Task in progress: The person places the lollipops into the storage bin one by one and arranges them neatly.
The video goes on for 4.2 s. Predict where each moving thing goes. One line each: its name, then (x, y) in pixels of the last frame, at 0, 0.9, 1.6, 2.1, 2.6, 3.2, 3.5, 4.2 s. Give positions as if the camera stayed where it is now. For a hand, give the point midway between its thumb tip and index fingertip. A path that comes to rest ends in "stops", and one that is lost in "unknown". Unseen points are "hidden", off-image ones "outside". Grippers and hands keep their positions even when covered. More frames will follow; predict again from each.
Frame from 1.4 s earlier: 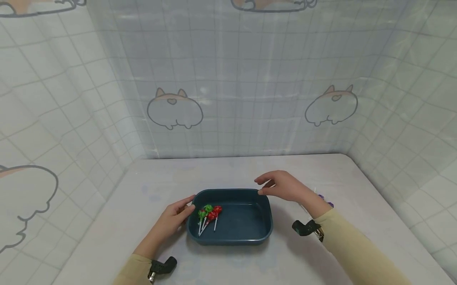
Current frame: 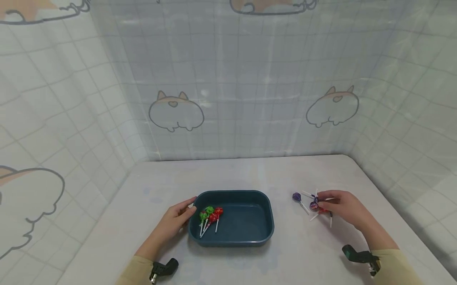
red lollipop: (322, 209) (321, 208) (319, 211) (319, 213) (315, 205) (308, 200) (302, 197) (285, 188)
right hand: (312, 202) (317, 209) (315, 215) (314, 217) (311, 208) (302, 201) (296, 198) (279, 189)

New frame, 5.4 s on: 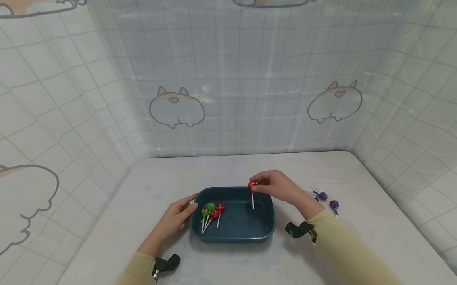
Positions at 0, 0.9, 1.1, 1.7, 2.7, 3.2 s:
red lollipop: (252, 187) (226, 193) (224, 196) (225, 208) (223, 213) (222, 213)
right hand: (245, 186) (219, 194) (217, 197) (217, 209) stops

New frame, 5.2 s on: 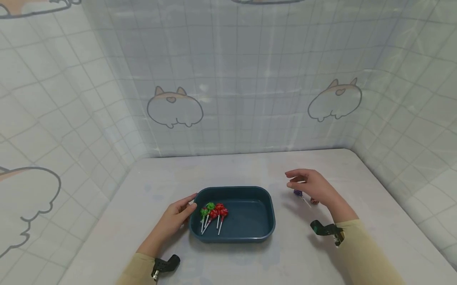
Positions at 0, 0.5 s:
right hand: (281, 182) (290, 183)

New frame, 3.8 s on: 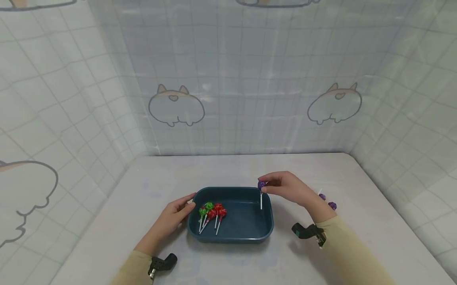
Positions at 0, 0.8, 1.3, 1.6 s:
purple lollipop: (261, 187) (235, 189) (229, 200) (228, 205)
right hand: (254, 186) (227, 189) (220, 201) (221, 206)

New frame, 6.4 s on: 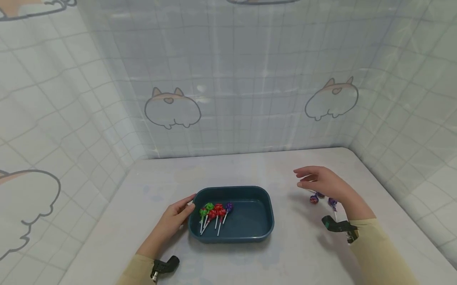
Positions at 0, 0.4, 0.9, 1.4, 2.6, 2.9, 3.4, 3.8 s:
purple lollipop: (332, 203) (332, 203) (332, 203) (331, 201) (327, 186) (320, 185) (311, 181) (299, 181)
right hand: (291, 180) (313, 179) (332, 186) (324, 196) (320, 188) (316, 187) (306, 182) (295, 182)

